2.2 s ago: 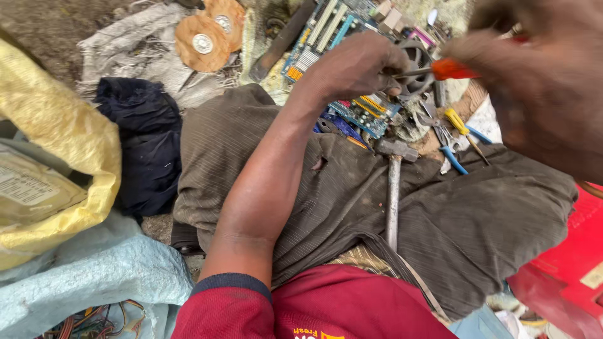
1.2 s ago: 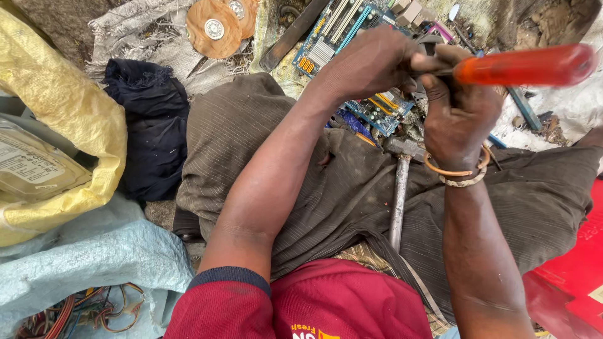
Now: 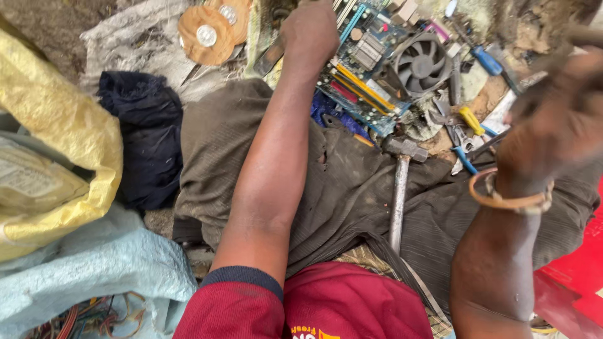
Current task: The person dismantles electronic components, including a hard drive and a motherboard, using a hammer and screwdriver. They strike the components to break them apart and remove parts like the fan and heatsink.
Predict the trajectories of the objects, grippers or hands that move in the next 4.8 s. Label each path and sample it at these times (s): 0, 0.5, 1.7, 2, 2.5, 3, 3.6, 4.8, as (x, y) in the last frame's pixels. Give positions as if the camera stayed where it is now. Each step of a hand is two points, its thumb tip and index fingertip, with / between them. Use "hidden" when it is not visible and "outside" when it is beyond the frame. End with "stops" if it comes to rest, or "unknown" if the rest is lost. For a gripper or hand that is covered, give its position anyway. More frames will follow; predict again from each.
red-handled screwdriver: (505, 64) (516, 74) (523, 93) (512, 111) (536, 92) (521, 94) (522, 93) (546, 133)
blue motherboard: (369, 55) hidden (390, 41) (390, 41) (390, 41) (390, 41) (390, 41) (415, 58)
black cooling fan with heatsink: (421, 65) hidden (418, 78) (418, 78) (418, 78) (418, 78) (418, 78) (407, 79)
right hand: (565, 53)/(544, 39) (487, 89)/(483, 82) (498, 95)/(532, 95) (600, 116)/(554, 118) (537, 115)/(547, 111) (522, 117)/(529, 89) (458, 97)/(479, 79) (484, 113)/(504, 107)

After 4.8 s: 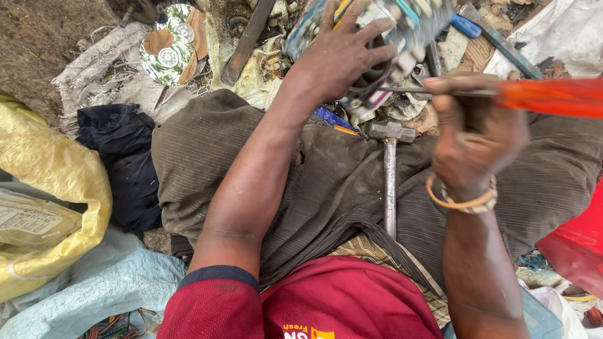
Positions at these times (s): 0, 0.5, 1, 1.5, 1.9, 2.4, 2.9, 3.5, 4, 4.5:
red-handled screwdriver: (509, 94) (511, 74) (500, 79) (453, 60) (458, 55) (452, 53) (465, 44) (465, 39) (471, 46) (466, 62)
blue motherboard: (372, 38) (373, 40) (384, 50) (384, 40) stops
black cooling fan with heatsink: (366, 61) (357, 64) (356, 50) hidden hidden hidden (361, 48) stops
left hand: (349, 62)/(394, 46) (354, 97)/(401, 38) (349, 93)/(384, 35) (383, 86)/(388, 68) (389, 86)/(391, 76) (384, 79)/(389, 72) (395, 74)/(400, 68) (343, 77)/(381, 11) (342, 66)/(377, 12) (342, 67)/(373, 16)
right hand: (444, 84)/(460, 75) (446, 71)/(465, 69) (439, 76)/(454, 70) (390, 67)/(402, 61) (459, 67)/(490, 37) (450, 67)/(470, 25) (484, 62)/(504, 21) (407, 58)/(419, 41) (405, 56)/(419, 38) (393, 67)/(409, 53)

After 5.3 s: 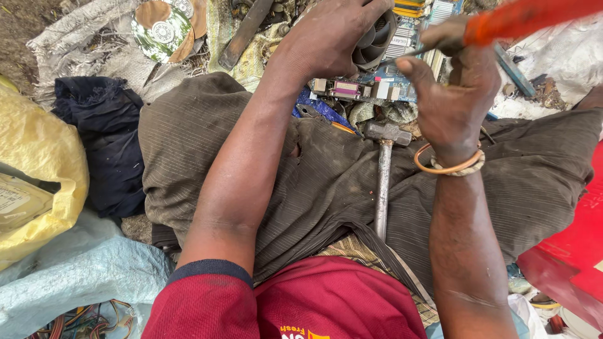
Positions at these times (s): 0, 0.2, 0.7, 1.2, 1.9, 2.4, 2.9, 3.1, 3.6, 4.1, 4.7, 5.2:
red-handled screwdriver: (485, 28) (506, 38) (558, 80) (426, 113) (396, 114) stops
blue motherboard: (391, 38) (391, 38) (396, 36) (384, 17) stops
black cooling fan with heatsink: (367, 38) (369, 37) (383, 11) outside (427, 39) (422, 43) (404, 74) (401, 83) (419, 65) (384, 67) stops
left hand: (349, 67)/(386, 6) (359, 66)/(388, 7) (404, 38)/(369, 18) outside (423, 41)/outside outside (400, 22)/(407, 37) (402, 15)/(408, 49) (396, 53)/(403, 41) (367, 59)/(368, 45) (358, 37)/(343, 58) (361, 38)/(363, 28)
right hand: (411, 52)/(432, 33) (443, 42)/(458, 32) (494, 74)/(524, 74) (439, 122)/(440, 106) (413, 75)/(438, 34) (388, 68)/(468, 33) (427, 106)/(439, 39) (418, 117)/(434, 56) (430, 98)/(456, 67) (388, 76)/(418, 50) (375, 77)/(417, 49) (376, 76)/(425, 50)

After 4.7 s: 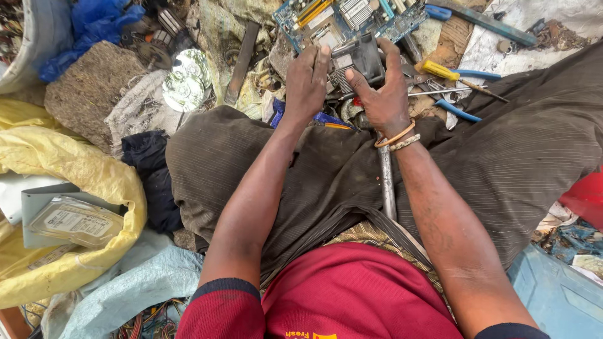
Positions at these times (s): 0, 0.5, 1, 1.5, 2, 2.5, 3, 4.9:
black cooling fan with heatsink: (356, 64) (358, 64) (347, 55) (349, 59) (346, 56) (345, 50) (313, 27) (313, 27)
left hand: (326, 48)/(321, 69) (326, 48)/(328, 40) (319, 45)/(322, 32) (320, 42)/(323, 31) (317, 44)/(323, 31) (308, 39)/(308, 33) (291, 40)/(288, 36) unknown
right hand: (344, 74)/(378, 41) (343, 74)/(382, 39) (346, 73)/(338, 35) (346, 73)/(341, 40) (345, 71)/(342, 39) (344, 68)/(369, 20) (383, 179)/(398, 142) unknown

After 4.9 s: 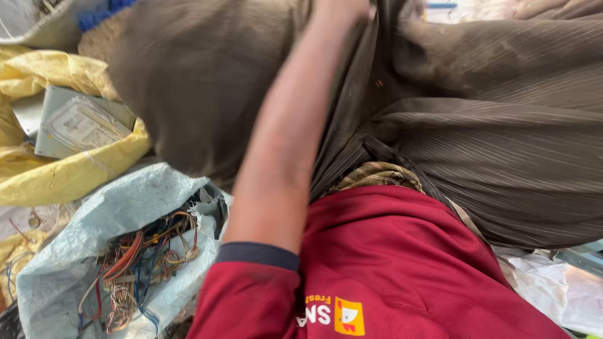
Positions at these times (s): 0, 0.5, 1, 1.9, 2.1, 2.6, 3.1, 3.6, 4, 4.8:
black cooling fan with heatsink: outside outside outside (246, 4) (247, 13) (249, 34) stops
metal-handled hammer: hidden hidden (367, 0) (367, 0) (367, 0) (367, 0) (367, 0) (367, 0) outside hidden

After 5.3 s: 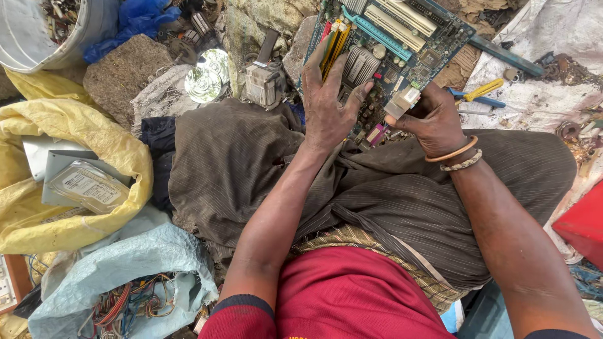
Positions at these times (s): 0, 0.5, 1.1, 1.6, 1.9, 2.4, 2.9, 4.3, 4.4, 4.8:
blue motherboard: (382, 57) (340, 64) (334, 82) (330, 53) (327, 25) (339, 16) (344, 3) (346, 16) (341, 19) (337, 36)
metal-handled hammer: hidden (399, 58) (399, 58) (399, 58) (399, 58) (399, 58) (413, 62) (348, 14) (379, 30) (412, 113)
left hand: (371, 86)/(345, 54) (350, 90)/(333, 65) (328, 108)/(328, 97) (308, 84)/(304, 80) (309, 46)/(259, 13) (304, 26)/(298, 19) (302, 13)/(307, 10) (307, 8)/outside (308, 13)/(295, 0) (291, 48)/(273, 63)
right hand: (392, 120)/(400, 91) (382, 121)/(371, 98) (366, 125)/(345, 106) (385, 59)/(369, 41) unknown

